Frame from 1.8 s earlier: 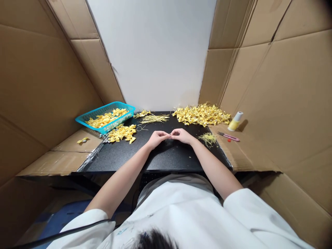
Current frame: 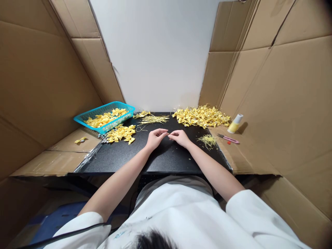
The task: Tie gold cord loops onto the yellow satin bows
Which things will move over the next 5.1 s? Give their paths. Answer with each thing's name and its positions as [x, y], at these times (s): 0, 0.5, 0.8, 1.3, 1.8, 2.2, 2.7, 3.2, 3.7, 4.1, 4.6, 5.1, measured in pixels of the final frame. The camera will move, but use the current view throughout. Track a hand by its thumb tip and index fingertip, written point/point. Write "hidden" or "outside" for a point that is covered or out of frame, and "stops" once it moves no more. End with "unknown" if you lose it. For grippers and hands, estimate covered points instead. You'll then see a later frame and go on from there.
left hand: [168, 133]/[168, 131] [166, 136]/[169, 135] [167, 136]/[169, 135] [167, 137]/[169, 139] [167, 136]/[167, 139] [167, 135]/[168, 138] [167, 135]/[169, 134] [168, 136]/[168, 135] [168, 136]/[168, 135] [168, 136]/[167, 134] stops
right hand: [166, 136]/[168, 138] [167, 138]/[168, 140] [170, 137]/[169, 139] [170, 136]/[170, 139] [171, 135]/[171, 136] [168, 137]/[170, 137] [171, 134]/[172, 136] [169, 137]/[171, 136] [171, 134]/[172, 136] [168, 140]/[168, 130] [167, 139]/[168, 136] [167, 140]/[167, 135]

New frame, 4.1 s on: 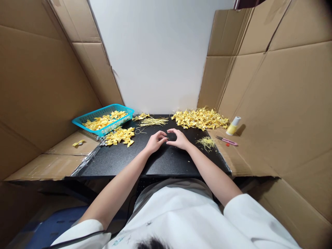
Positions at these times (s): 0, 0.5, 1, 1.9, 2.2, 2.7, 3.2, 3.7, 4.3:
left hand: [167, 138]/[166, 136] [169, 141]/[165, 139] [168, 139]/[165, 138] [169, 139]/[165, 138] [168, 139]/[164, 138] [167, 138]/[164, 137] [166, 137]/[162, 136] [170, 144]/[171, 143] [167, 142]/[166, 147]
right hand: [167, 143]/[167, 133] [166, 142]/[167, 139] [166, 142]/[167, 137] [167, 141]/[167, 138] [167, 142]/[166, 138] [167, 142]/[167, 137] [169, 141]/[170, 137] [171, 143]/[171, 139] [171, 144]/[171, 140]

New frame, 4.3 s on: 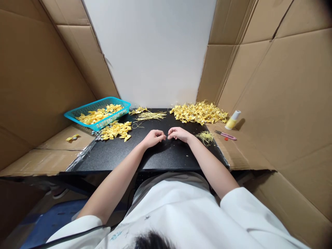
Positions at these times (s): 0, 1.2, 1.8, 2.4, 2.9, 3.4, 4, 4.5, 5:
thin gold cord: [167, 138] [165, 138] [163, 139] [163, 133] [165, 132] [166, 135] [166, 133] [164, 129] [164, 133]
left hand: [165, 137]/[164, 141] [159, 136]/[157, 140] [160, 135]/[158, 139] [159, 132]/[159, 136] [164, 129]/[165, 130] [167, 136]/[166, 137] [167, 133]/[165, 135] [164, 130]/[163, 131] [163, 133]/[164, 128]
right hand: [169, 138]/[169, 135] [170, 139]/[170, 136] [168, 135]/[167, 134] [166, 135]/[166, 136] [166, 135]/[166, 136] [166, 134]/[166, 136] [167, 133]/[164, 132] [162, 136]/[162, 136] [165, 134]/[166, 136]

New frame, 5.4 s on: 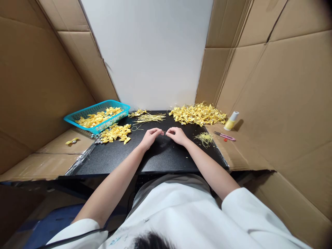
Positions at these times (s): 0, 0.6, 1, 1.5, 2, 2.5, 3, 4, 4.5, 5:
left hand: [162, 130]/[164, 134] [165, 135]/[165, 134] [167, 138]/[166, 140] [164, 135]/[165, 138] [162, 134]/[164, 137] [162, 135]/[164, 138] [163, 136]/[164, 137] stops

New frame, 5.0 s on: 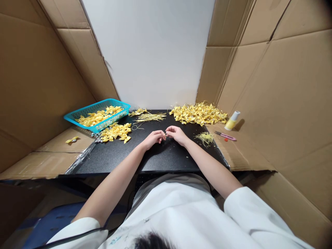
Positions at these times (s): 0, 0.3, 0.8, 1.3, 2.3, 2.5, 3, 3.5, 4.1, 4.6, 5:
right hand: [165, 132]/[165, 132] [167, 133]/[163, 134] [168, 131]/[165, 133] [168, 128]/[167, 129] [168, 127]/[169, 127] [169, 127]/[169, 127] [172, 127]/[169, 128] [167, 133]/[164, 128] [164, 134]/[162, 133] [166, 129]/[165, 130] [168, 128]/[168, 129]

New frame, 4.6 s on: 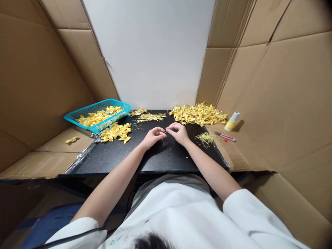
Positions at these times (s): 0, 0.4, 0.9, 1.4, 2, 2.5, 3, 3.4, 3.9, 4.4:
thin gold cord: [164, 137] [166, 129] [165, 131] [166, 133] [167, 137] [166, 137] [165, 131] [166, 135] [165, 134] [164, 133]
left hand: [168, 136]/[166, 133] [164, 130]/[166, 133] [162, 129]/[165, 130] [166, 135]/[166, 134] [168, 138]/[167, 139] [164, 131]/[166, 134] [165, 132]/[164, 131] [167, 138]/[166, 137] [165, 133]/[165, 135] [164, 132]/[163, 134]
right hand: [166, 130]/[165, 130] [168, 128]/[168, 129] [167, 134]/[166, 136] [167, 134]/[167, 137] [168, 135]/[161, 132] [166, 134]/[164, 136] [166, 134]/[166, 136] [167, 134]/[167, 137] [165, 136]/[165, 134] [164, 136]/[164, 134]

